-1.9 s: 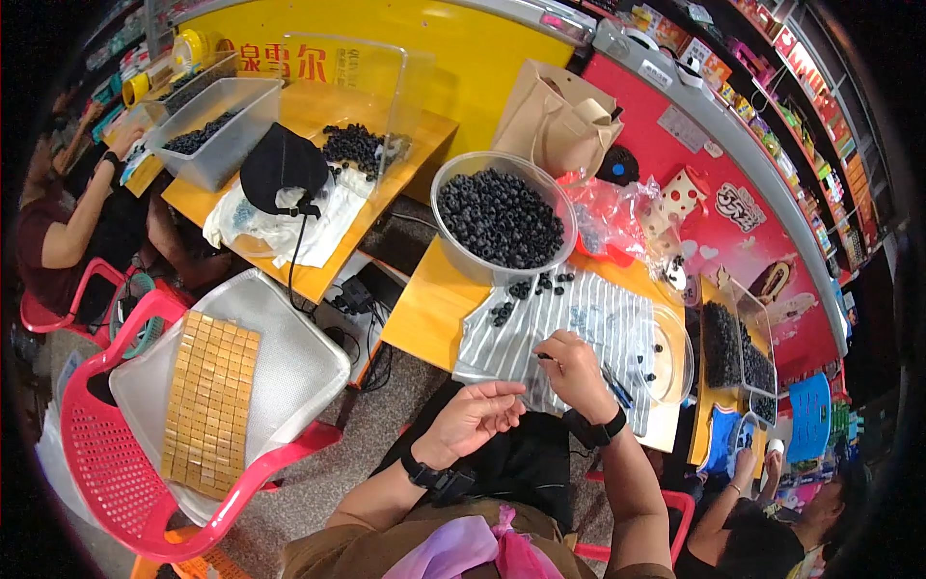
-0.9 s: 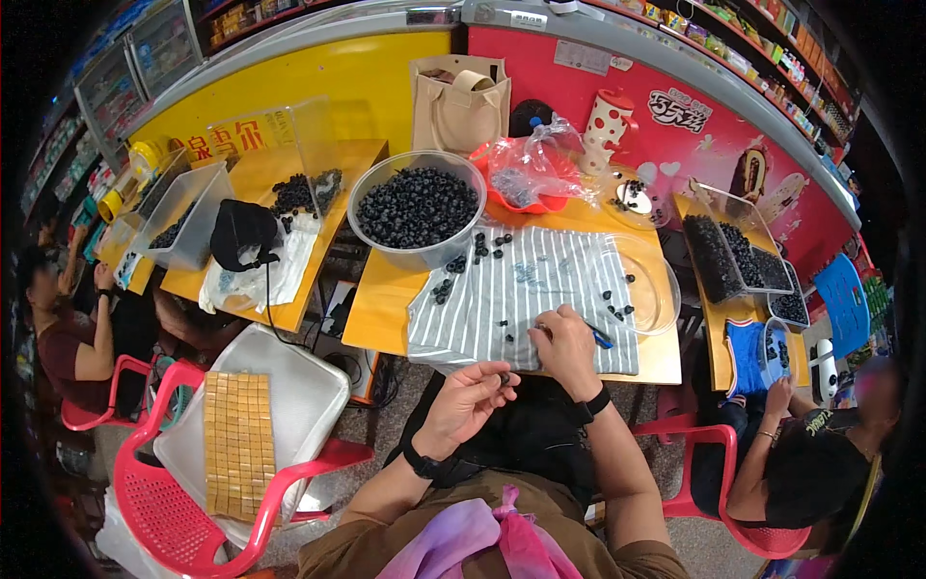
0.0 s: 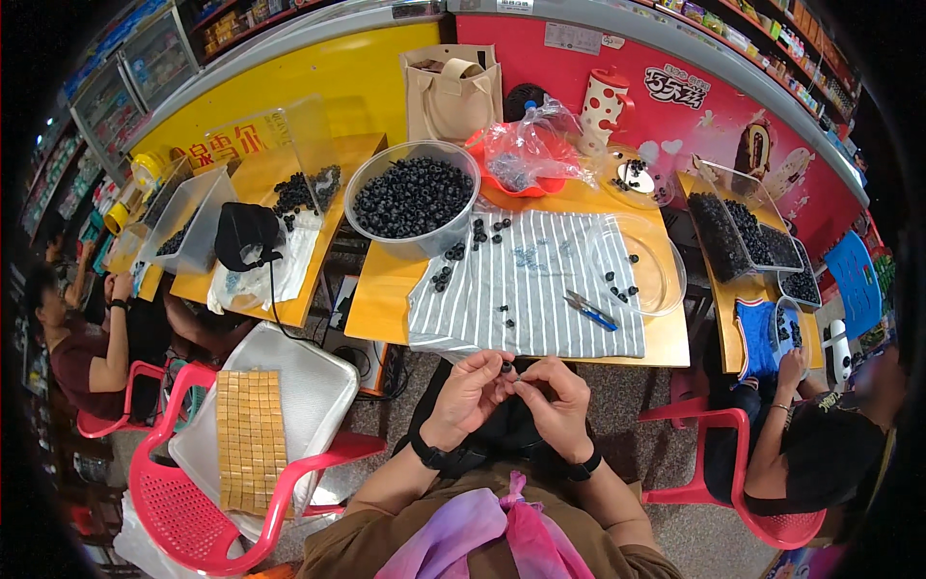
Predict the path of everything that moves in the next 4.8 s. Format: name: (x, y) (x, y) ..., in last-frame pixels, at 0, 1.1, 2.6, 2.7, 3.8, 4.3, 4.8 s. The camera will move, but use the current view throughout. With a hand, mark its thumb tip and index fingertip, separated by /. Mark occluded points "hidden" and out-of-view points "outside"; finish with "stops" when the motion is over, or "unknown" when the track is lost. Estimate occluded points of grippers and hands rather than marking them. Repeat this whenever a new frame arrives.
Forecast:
small black plastic cap: (506, 368) hidden (512, 373) (512, 373) hidden (525, 383) hidden
tiny black insert: (509, 323) (509, 323) (514, 377) (513, 377) hidden hidden hidden
left hand: (493, 357)/(507, 356) (498, 371)/(503, 374) (503, 368)/(512, 366) (503, 368)/(512, 366) (507, 386)/(513, 357) (514, 380)/(524, 354) (520, 383)/(537, 357)
right hand: (519, 383)/(524, 380) (502, 384)/(511, 385) (522, 373)/(518, 373) (521, 373)/(518, 373) (509, 398)/(505, 383) (520, 395)/(519, 372) (576, 344)/(576, 328)

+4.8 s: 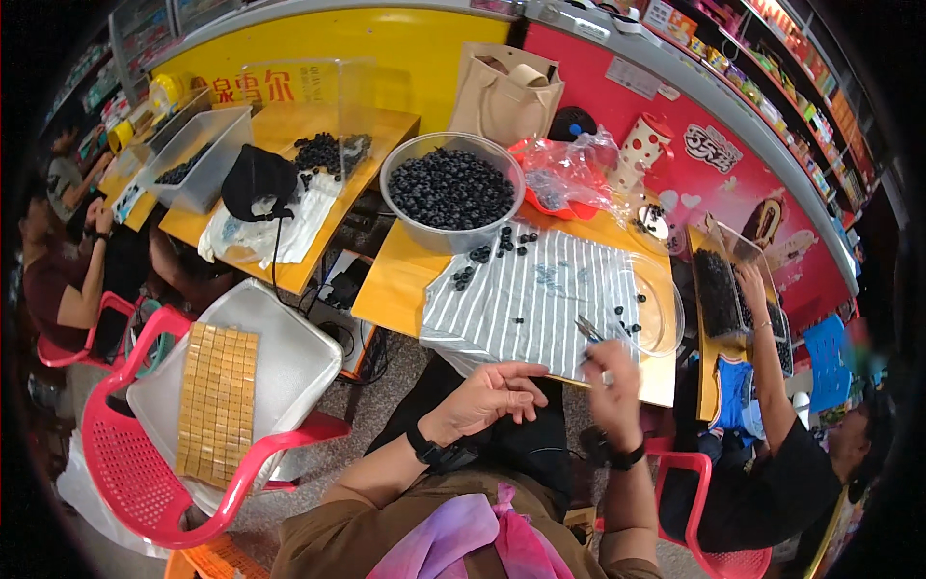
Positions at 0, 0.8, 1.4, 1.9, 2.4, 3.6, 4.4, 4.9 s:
small black plastic cap: (460, 285) (468, 287) (468, 283) (493, 364) (493, 366) (531, 397) (519, 406) (479, 361)
tiny black insert: (518, 320) (518, 320) (518, 320) (518, 320) (525, 320) (530, 397) hidden hidden
left hand: (526, 397)/(545, 374) (476, 359)/(489, 348) (470, 350)/(482, 341) (479, 358)/(493, 351) (482, 361)/(497, 352) (517, 390)/(528, 382) (514, 405)/(524, 398) (469, 358)/(486, 349)
right hand: (583, 369)/(588, 354) (475, 294)/(473, 284) (472, 288)/(474, 280) (490, 369)/(483, 356) (529, 325)/(530, 314) (530, 405)/(541, 403) (515, 412)/(529, 406) (557, 292)/(556, 281)

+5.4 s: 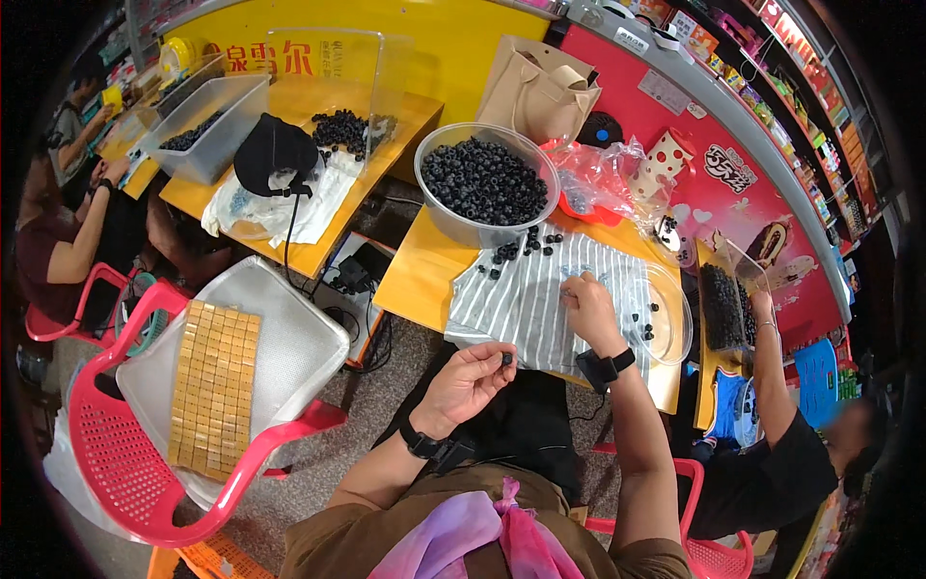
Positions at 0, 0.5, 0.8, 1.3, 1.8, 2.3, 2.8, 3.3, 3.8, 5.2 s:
blue-handled snips: (618, 348) (618, 348) (609, 334) (613, 343) (552, 342) hidden hidden hidden hidden (563, 369)
small black plastic cap: (506, 359) (528, 338) (523, 340) (516, 328) (510, 323) (516, 328) hidden hidden hidden (556, 359)
left hand: (494, 355)/(512, 346) (529, 348)/(534, 337) (522, 344)/(530, 334) (513, 329)/(519, 321) (509, 321)/(513, 311) (514, 330)/(519, 320) (524, 340)/(534, 326) (517, 345)/(525, 336) (518, 343)/(524, 337) (549, 356)/(556, 352)
right hand: (570, 299)/(566, 292) (578, 339)/(578, 330) (605, 352)/(605, 346) (602, 351)/(603, 348) (543, 354)/(545, 353) (534, 355)/(534, 354) (534, 350)/(533, 351) (540, 352)/(540, 352) (543, 351)/(543, 351) (571, 378)/(575, 372)

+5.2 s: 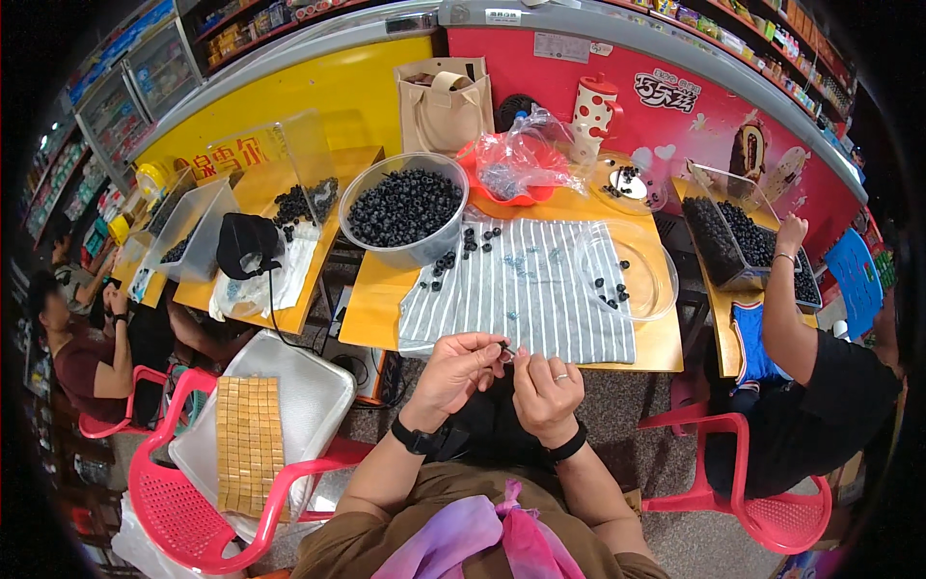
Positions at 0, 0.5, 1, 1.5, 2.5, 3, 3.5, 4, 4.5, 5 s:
blue-handled snips: (515, 356) (515, 359) (518, 358) (521, 357) (586, 329) stops
small black plastic cap: (505, 347) (506, 353) (510, 354) (514, 354) hidden hidden (525, 321) (524, 320) (500, 318) (476, 315)
left hand: (494, 347)/(506, 341) (498, 356)/(507, 346) (508, 358)/(510, 353) (509, 370)/(516, 358) (355, 576)/(380, 578) (485, 344)/(483, 336) (514, 324)/(515, 319) (512, 320)/(507, 327) (508, 318)/(504, 330) (470, 321)/(469, 302)
right hand: (525, 363)/(526, 356) (524, 367)/(525, 359) (523, 378)/(524, 361) (526, 368)/(528, 356) (524, 324)/(521, 314) (523, 323)/(526, 320) (531, 334)/(538, 329) (528, 334)/(534, 329) (539, 330)/(547, 326) (541, 324)/(546, 322)

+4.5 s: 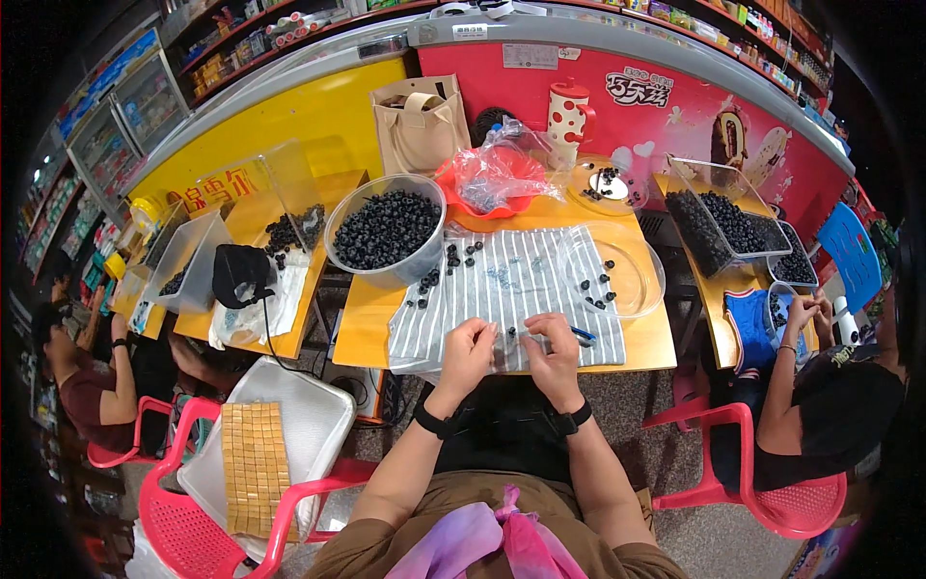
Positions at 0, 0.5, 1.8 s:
small black plastic cap: (487, 330) (465, 329) (482, 387)
left hand: (495, 330)/(493, 342) (459, 336)/(457, 317) (472, 385)/(481, 376)
right hand: (527, 339)/(533, 334) (528, 333)/(533, 331) (494, 394)/(496, 390)

